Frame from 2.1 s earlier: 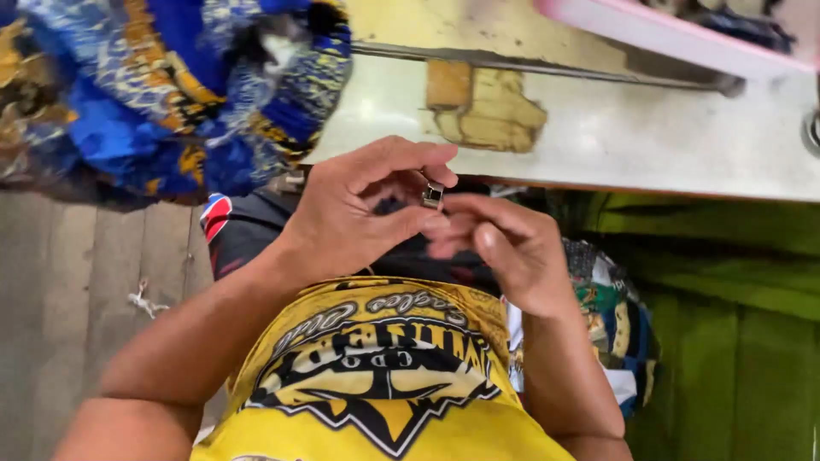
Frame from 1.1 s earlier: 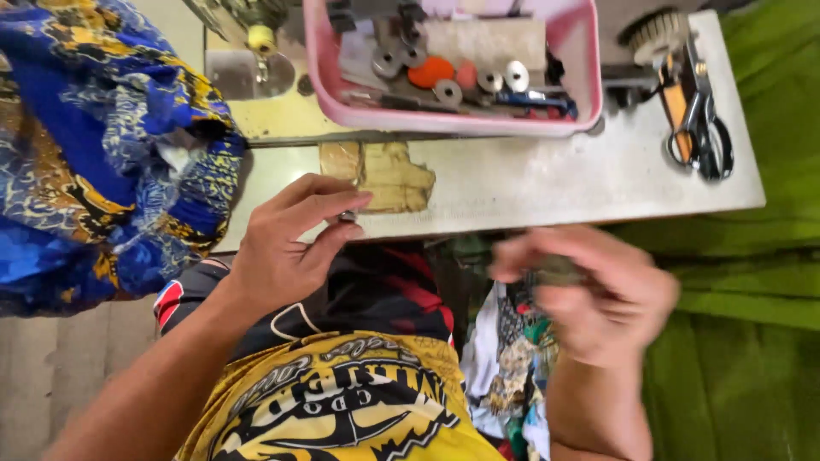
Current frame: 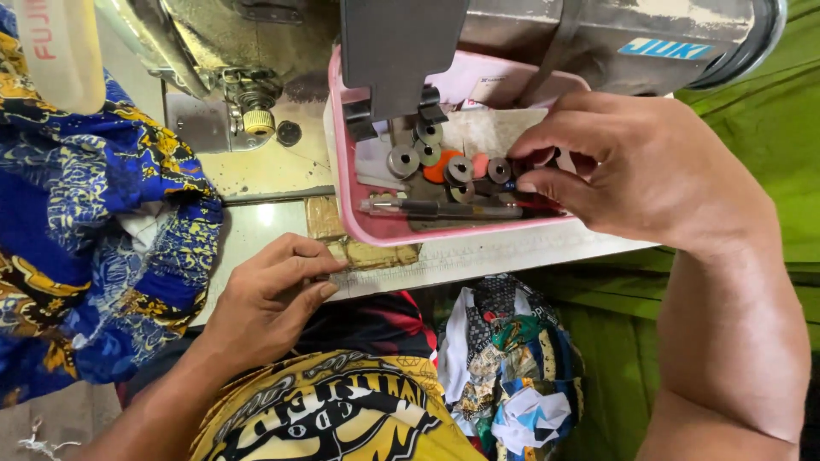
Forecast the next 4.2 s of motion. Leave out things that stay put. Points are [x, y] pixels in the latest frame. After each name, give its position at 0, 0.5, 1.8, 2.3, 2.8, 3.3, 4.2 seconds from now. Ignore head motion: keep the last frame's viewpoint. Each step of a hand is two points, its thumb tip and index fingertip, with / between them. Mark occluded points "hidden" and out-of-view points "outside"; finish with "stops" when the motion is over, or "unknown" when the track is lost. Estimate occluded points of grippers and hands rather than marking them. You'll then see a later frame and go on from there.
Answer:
right hand: [523, 185]/[517, 161] [545, 149]/[538, 135] [480, 195]/[474, 156] [466, 190]/[457, 153] [519, 151]/[492, 125] [492, 131]/[472, 121] [518, 177]/[520, 171]

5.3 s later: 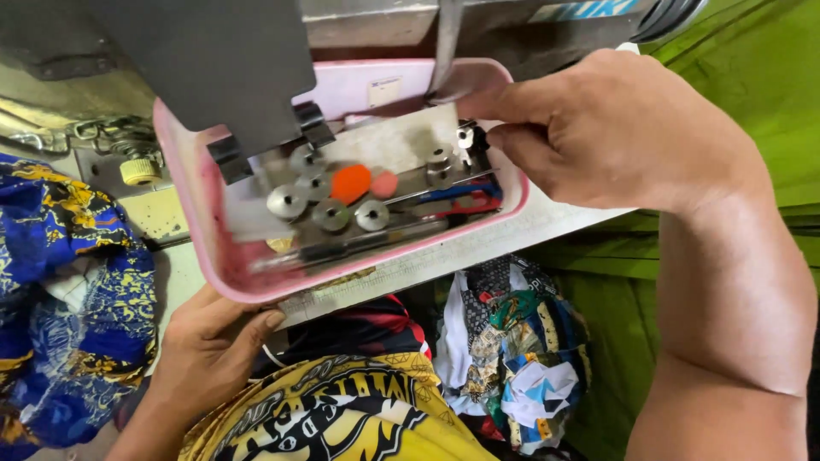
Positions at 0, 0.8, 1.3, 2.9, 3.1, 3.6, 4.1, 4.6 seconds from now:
silver metal bobbin: [372, 215] [372, 215] [371, 219] hidden [41, 386] [128, 368] [115, 372] [213, 339]
left hand: [278, 315]/[282, 280] outside/[214, 441] [310, 214]/[268, 263] unknown
right hand: [500, 129]/[464, 113] [467, 200]/[454, 171] [446, 181]/[415, 171] [297, 224]/[280, 163] [312, 220]/[293, 175] [315, 221]/[274, 182] [395, 164]/[374, 148] [345, 192]/[298, 163]

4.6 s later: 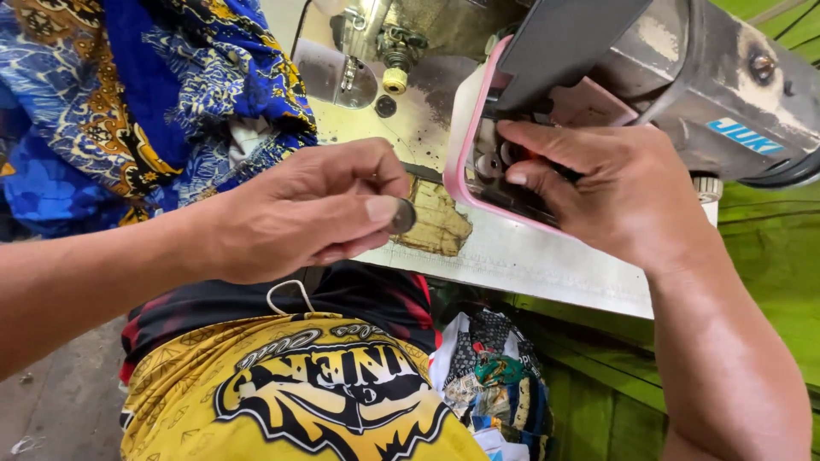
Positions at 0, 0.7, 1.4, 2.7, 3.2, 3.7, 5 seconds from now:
silver metal bobbin: [401, 215] [638, 180] hidden hidden hidden hidden hidden
left hand: [389, 199]/[387, 224] [595, 163]/[641, 141] [497, 166]/[467, 180] [556, 194]/[477, 178] [533, 119]/[508, 127] [509, 147]/[487, 163] [598, 156]/[599, 149]
right hand: [525, 168]/[509, 130] [749, 89]/[606, 163] [594, 224]/[574, 182] [559, 198]/[545, 159] [544, 180]/[536, 160] [545, 197]/[548, 190] [534, 305]/[525, 298]

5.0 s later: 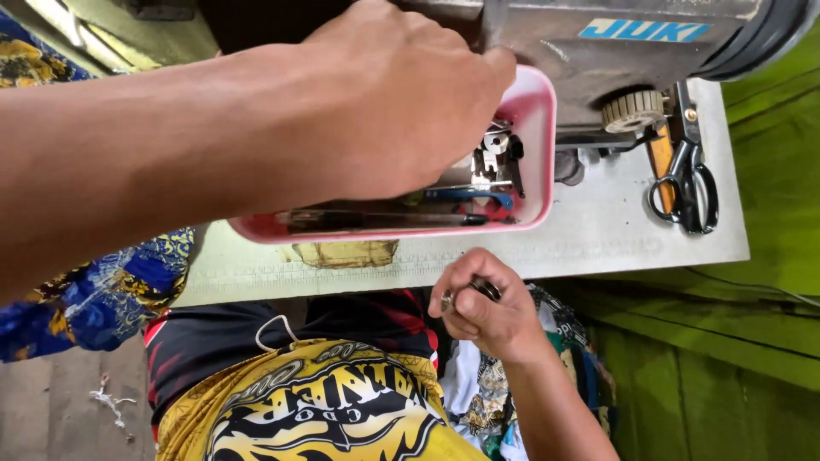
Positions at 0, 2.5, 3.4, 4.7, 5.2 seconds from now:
left hand: [448, 114]/[462, 102] [430, 187]/[432, 181] [428, 154]/[540, 120] [291, 178]/[277, 207] [256, 173]/[271, 199]

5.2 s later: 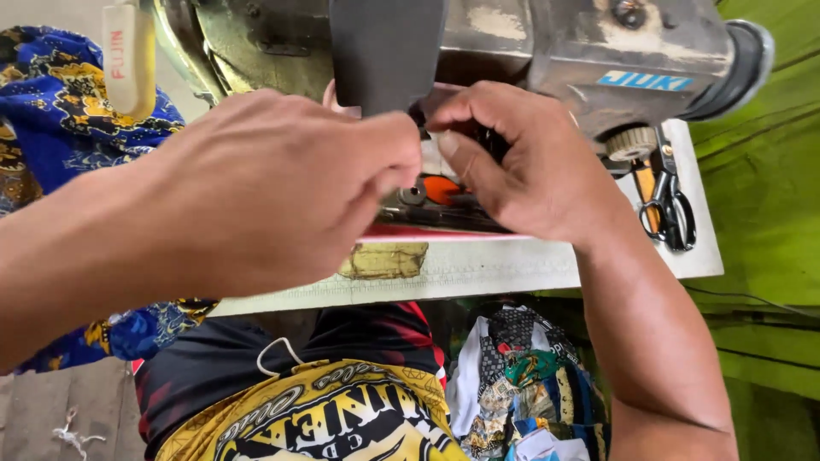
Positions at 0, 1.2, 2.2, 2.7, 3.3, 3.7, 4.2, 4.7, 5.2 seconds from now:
red and blue thread snips: [511, 210] [511, 210] [508, 202] [486, 175] [496, 147] [571, 97] [561, 139] [531, 136] [496, 173]
left hand: [371, 170]/[373, 193] [401, 218]/[380, 230] [393, 216]/[410, 241] [384, 231]/[396, 253] [389, 236]/[400, 254] [446, 154]/[437, 161] [437, 150]/[388, 176] [469, 128]/[449, 136] [417, 178]/[408, 177]
right hand: [444, 138]/[433, 123] [539, 244]/[534, 220] [525, 197]/[528, 196] [506, 167]/[515, 170] [528, 134]/[546, 149] [578, 104]/[595, 129] [579, 141]/[595, 155] [560, 134]/[581, 142] [525, 224]/[522, 207]

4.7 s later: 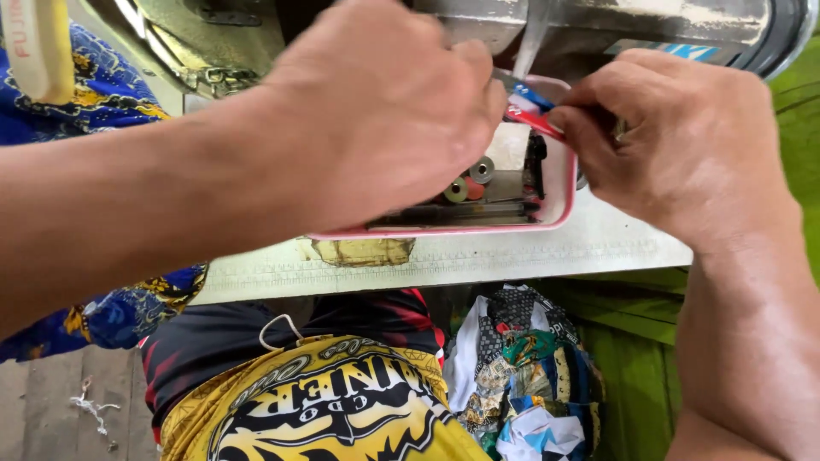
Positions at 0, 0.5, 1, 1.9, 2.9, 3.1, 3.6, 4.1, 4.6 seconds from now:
red and blue thread snips: [525, 106] [486, 144] stops
thin metal rod: [485, 200] [485, 200] [485, 200] [453, 198] [481, 177] [486, 173] [420, 218] [357, 262] [298, 302]
clear pen with black grip: [459, 211] [459, 211] [459, 200] [424, 236] [424, 236] [424, 236] hidden hidden hidden
left hand: [454, 98]/[434, 106] [396, 154]/[387, 152] [381, 147]/[376, 170] [372, 168]/[397, 174] [413, 127]/[416, 154] [410, 114]/[415, 143] [395, 153]/[426, 176] [306, 335]/[306, 309] [200, 298]/[208, 277]
right hand: [561, 103]/[584, 114] [518, 205]/[515, 186] [545, 217]/[555, 198] [506, 205]/[489, 204] [531, 183]/[527, 198] [550, 182]/[531, 178] [543, 143]/[553, 150] [495, 323]/[470, 302] [270, 313]/[262, 299]

